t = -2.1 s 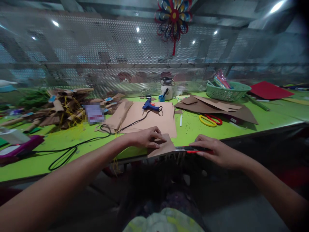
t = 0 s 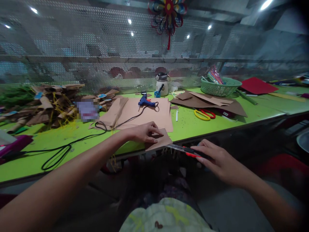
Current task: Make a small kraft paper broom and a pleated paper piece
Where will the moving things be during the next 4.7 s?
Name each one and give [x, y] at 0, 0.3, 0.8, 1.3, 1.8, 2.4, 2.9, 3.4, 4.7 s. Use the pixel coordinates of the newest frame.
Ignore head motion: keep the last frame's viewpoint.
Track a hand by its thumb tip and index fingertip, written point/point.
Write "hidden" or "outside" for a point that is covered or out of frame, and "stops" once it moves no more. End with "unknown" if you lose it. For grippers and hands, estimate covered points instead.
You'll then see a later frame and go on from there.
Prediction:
red and black scissors: [186, 150] [183, 151] [180, 150] [177, 150] [177, 152] [173, 151] [173, 152] [171, 152] [182, 140]
right hand: [199, 158]/[189, 151] [196, 159]/[186, 153] [193, 157]/[183, 150] [187, 155]/[178, 148] [189, 158]/[180, 151] [182, 155]/[173, 149] [183, 157]/[174, 151] [179, 157]/[171, 150] [191, 147]/[182, 140]

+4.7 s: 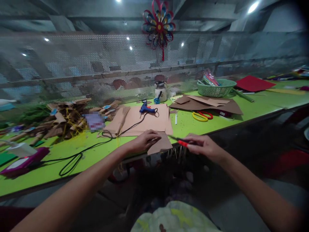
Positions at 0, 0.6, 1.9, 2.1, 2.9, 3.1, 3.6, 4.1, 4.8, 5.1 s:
red and black scissors: [182, 141] [178, 107] [181, 111] stops
kraft paper piece with creased edge: [160, 143] [157, 144] [148, 132] [148, 123] [141, 119] [143, 121] [148, 125] [149, 126] [147, 127] [148, 128]
flat kraft paper square: hidden hidden hidden hidden [157, 114] [156, 115] [153, 116] [149, 117] stops
left hand: [158, 142]/[163, 139] [148, 130]/[149, 136] [145, 124]/[149, 124] [143, 115]/[147, 116] [134, 112]/[139, 112] [136, 113]/[143, 113] [142, 117]/[144, 115] [142, 120]/[144, 119] [145, 120]/[147, 121] [146, 120]/[148, 122]
right hand: [188, 147]/[180, 141] [177, 109]/[176, 108] [162, 136]/[159, 126] [155, 118]/[157, 120] [154, 105]/[154, 109] [144, 110]/[146, 113] [149, 115]/[149, 115] [152, 116]/[150, 115] [150, 118]/[147, 116] [147, 118]/[149, 120]

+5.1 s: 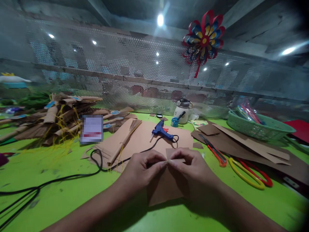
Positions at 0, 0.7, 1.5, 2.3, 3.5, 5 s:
kraft paper piece with creased edge: [168, 184] [168, 182] [171, 182] [172, 187] [167, 193] [173, 175]
left hand: [167, 164]/[168, 166] [167, 162]/[165, 170] [168, 160]/[160, 169] [167, 163]/[160, 174] [171, 166]/[161, 173] [166, 159]/[160, 168]
right hand: [170, 163]/[172, 165] [170, 159]/[173, 164] [178, 146]/[178, 153] [172, 158]/[177, 165] [171, 156]/[171, 160] [176, 151]/[181, 155]

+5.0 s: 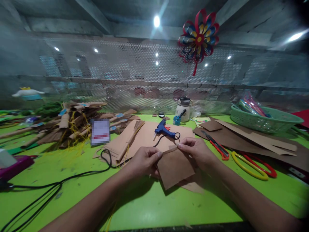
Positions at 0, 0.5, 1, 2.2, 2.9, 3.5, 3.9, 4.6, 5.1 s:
kraft paper piece with creased edge: [174, 168] [172, 172] [171, 173] [169, 165] [178, 189] [170, 195] stops
left hand: [167, 153]/[163, 163] [167, 155]/[162, 166] [167, 157]/[161, 168] [163, 151]/[160, 155] [162, 199]/[167, 202] [160, 218]/[162, 226] [163, 209]/[162, 212] [164, 212]/[176, 211] [161, 216]/[170, 214]
right hand: [176, 146]/[182, 150] [173, 151]/[178, 155] [173, 153]/[177, 157] [175, 148]/[178, 150] [201, 203]/[191, 201] [193, 213]/[187, 219] [188, 206]/[190, 210] [191, 212]/[182, 210] [198, 215]/[185, 220]

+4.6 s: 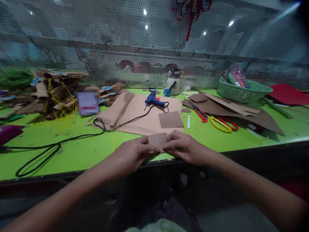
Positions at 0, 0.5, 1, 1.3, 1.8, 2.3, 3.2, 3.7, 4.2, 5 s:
kraft paper piece with creased edge: [157, 142] [157, 143] [157, 142] [157, 143] [155, 145] [157, 144] [153, 158] [153, 165] stops
left hand: [150, 154]/[159, 153] [148, 156]/[155, 156] [143, 160]/[160, 156] [142, 163]/[158, 157] [131, 169]/[150, 161] [147, 157]/[148, 158] [145, 147]/[143, 150] [144, 151]/[147, 156] [142, 150]/[142, 155] [136, 157]/[139, 158]
right hand: [170, 151]/[164, 151] [175, 153]/[166, 157] [175, 157]/[163, 155] [176, 162]/[163, 154] [189, 164]/[169, 152] [168, 156]/[167, 156] [161, 146]/[160, 149] [162, 150]/[161, 153] [163, 151]/[163, 155] [163, 161]/[164, 161]

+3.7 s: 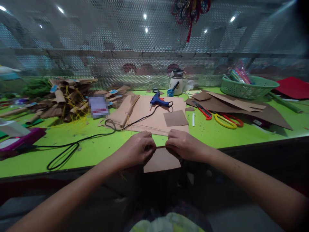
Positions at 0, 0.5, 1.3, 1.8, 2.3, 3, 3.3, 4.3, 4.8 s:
kraft paper piece with creased edge: [162, 159] [161, 159] [160, 159] [159, 159] [160, 159] [162, 157] [163, 158] [161, 166] [158, 125]
left hand: [153, 147]/[155, 151] [151, 146]/[151, 151] [146, 152]/[148, 153] [144, 153]/[148, 155] [156, 151]/[152, 151] [151, 146]/[156, 148] [155, 148]/[157, 148] [155, 155]/[154, 155] [146, 122]/[149, 124]
right hand: [169, 145]/[168, 149] [171, 147]/[170, 150] [171, 155]/[171, 155] [171, 155]/[173, 155] [172, 152]/[170, 152] [165, 149]/[164, 147] [166, 147]/[166, 148] [168, 154]/[167, 154] [172, 120]/[167, 125]

